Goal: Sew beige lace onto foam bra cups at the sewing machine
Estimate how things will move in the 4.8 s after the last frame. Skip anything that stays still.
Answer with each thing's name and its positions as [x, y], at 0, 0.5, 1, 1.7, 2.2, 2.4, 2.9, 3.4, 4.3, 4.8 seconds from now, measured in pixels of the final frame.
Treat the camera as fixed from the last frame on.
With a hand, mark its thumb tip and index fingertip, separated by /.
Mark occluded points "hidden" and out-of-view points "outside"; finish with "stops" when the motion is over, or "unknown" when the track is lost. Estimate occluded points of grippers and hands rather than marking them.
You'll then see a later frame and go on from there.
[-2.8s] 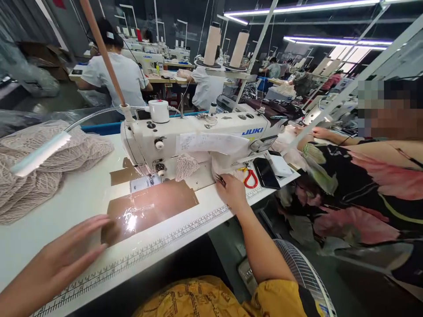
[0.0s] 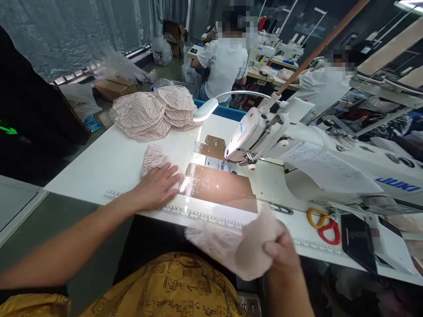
foam bra cup with beige lace: [241, 245] hidden hidden [208, 220] [202, 246] [201, 238] [198, 230] [201, 209] [197, 223] [198, 222]
foam bra cup with beige lace: [154, 165] [152, 148] [135, 149] stops
left hand: [177, 188]/[181, 174] [196, 162]/[194, 148] [169, 186]/[172, 172] [188, 228]/[191, 234] [199, 245]/[211, 226] [202, 234]/[201, 239] [186, 200]/[201, 217] [202, 234]/[204, 217] [194, 225]/[197, 216] [200, 208]/[201, 212]

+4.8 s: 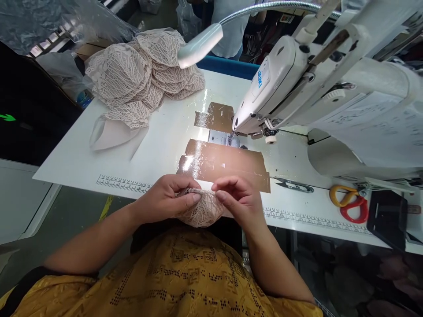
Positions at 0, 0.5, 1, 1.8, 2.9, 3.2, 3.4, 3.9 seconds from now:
foam bra cup with beige lace: [200, 207] [209, 205] [187, 161] [206, 146] [203, 140] [203, 139] [203, 138] [184, 148]
left hand: [201, 195]/[202, 200] [216, 196]/[213, 193] [193, 133]/[185, 141] [234, 168]/[220, 174] [227, 145]/[233, 142] [224, 145]/[232, 137] [223, 145]/[227, 135] [116, 151]/[126, 132]
right hand: [214, 193]/[216, 189] [218, 187]/[222, 193] [245, 165]/[240, 164] [235, 162]/[228, 161] [238, 155]/[228, 147] [240, 157]/[228, 149] [238, 154]/[227, 148] [237, 155]/[228, 149]

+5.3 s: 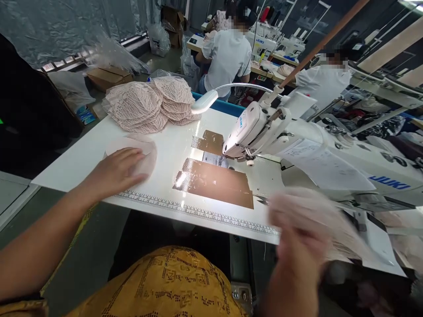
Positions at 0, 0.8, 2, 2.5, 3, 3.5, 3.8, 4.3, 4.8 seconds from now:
foam bra cup with beige lace: [316, 222] [189, 220] [183, 221] [178, 191] [182, 203] [190, 216] [194, 214] [194, 211] [206, 210]
left hand: [148, 175]/[149, 157] [182, 220]/[202, 187] [182, 187]/[189, 197] [174, 174]/[179, 177] [179, 188]/[187, 189] [188, 207]/[184, 212] [184, 221]/[189, 217] [190, 220]/[200, 200] [169, 223]/[177, 195]
right hand: [247, 230]/[235, 226] [195, 208]/[192, 209] [199, 229]/[192, 214] [209, 205]/[215, 194] [224, 197]/[222, 186] [198, 207]/[201, 211] [207, 204]/[211, 210] [207, 197]/[207, 200] [206, 206]/[211, 207]

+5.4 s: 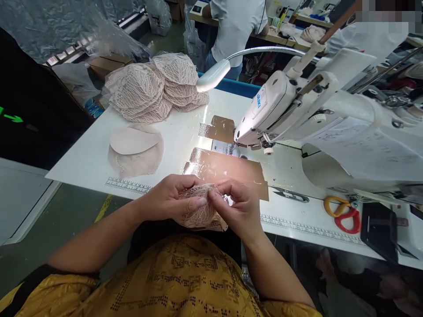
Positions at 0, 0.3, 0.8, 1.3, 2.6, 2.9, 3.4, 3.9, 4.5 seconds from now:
foam bra cup with beige lace: [202, 208] [204, 207] [213, 204] hidden [209, 145] [209, 144] [209, 149] [201, 173] [204, 175]
left hand: [204, 202]/[209, 197] [207, 189]/[208, 194] [218, 183]/[214, 190] [209, 136]/[204, 140] [228, 155]/[232, 153] [226, 152]/[233, 148] [216, 160]/[224, 153] [204, 152]/[205, 150] [208, 156]/[202, 151]
right hand: [210, 192]/[214, 200] [211, 188]/[214, 189] [220, 182]/[221, 186] [260, 169]/[254, 168] [238, 165]/[228, 157] [239, 166]/[228, 156] [237, 166]/[226, 159] [224, 176]/[217, 173] [224, 174]/[217, 172]

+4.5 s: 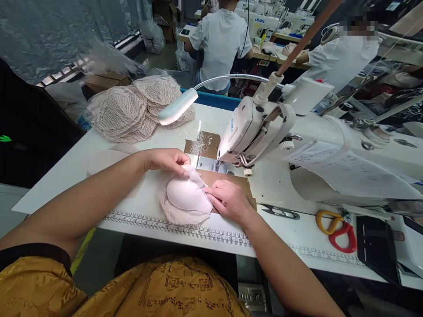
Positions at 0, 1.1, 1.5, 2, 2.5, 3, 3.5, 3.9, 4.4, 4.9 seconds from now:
foam bra cup with beige lace: [186, 197] [186, 201] [187, 200] [188, 196] [189, 198] [196, 204] [194, 196] stops
left hand: [189, 178]/[183, 172] [193, 181]/[190, 180] [189, 184]/[194, 173] [194, 164]/[179, 160] [188, 157]/[189, 152] [201, 211]/[212, 198] [186, 195]/[200, 185] [208, 181]/[214, 179] [210, 179]/[215, 174] [211, 179]/[217, 171]
right hand: [209, 194]/[202, 192] [209, 194]/[203, 194] [210, 194]/[203, 194] [210, 194]/[206, 198] [210, 192]/[218, 204] [215, 192]/[209, 182] [227, 193]/[222, 198] [223, 187]/[212, 181] [229, 186]/[218, 182] [227, 185]/[219, 183]

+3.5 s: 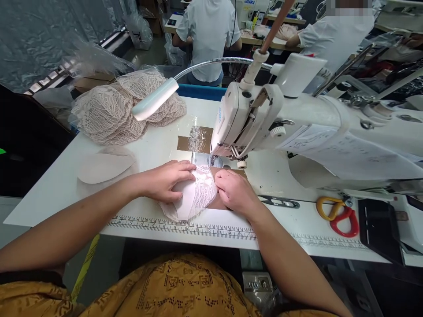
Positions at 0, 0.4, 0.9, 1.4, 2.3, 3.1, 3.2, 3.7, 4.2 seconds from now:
foam bra cup with beige lace: [190, 194] [188, 192] [190, 192] [191, 191] [183, 182] stops
left hand: [181, 194]/[195, 182] [202, 177]/[209, 175] [205, 175]/[211, 169] [206, 175]/[212, 166] [200, 179]/[197, 183] [201, 190]/[209, 189] [200, 189]/[209, 188] [200, 190]/[212, 187] [195, 186]/[209, 181]
right hand: [223, 187]/[219, 193] [219, 181]/[207, 176] [225, 181]/[214, 177] [224, 179]/[215, 178] [218, 185]/[209, 183] [221, 202]/[208, 198] [221, 202]/[207, 198] [225, 194]/[212, 189] [223, 193]/[213, 190]

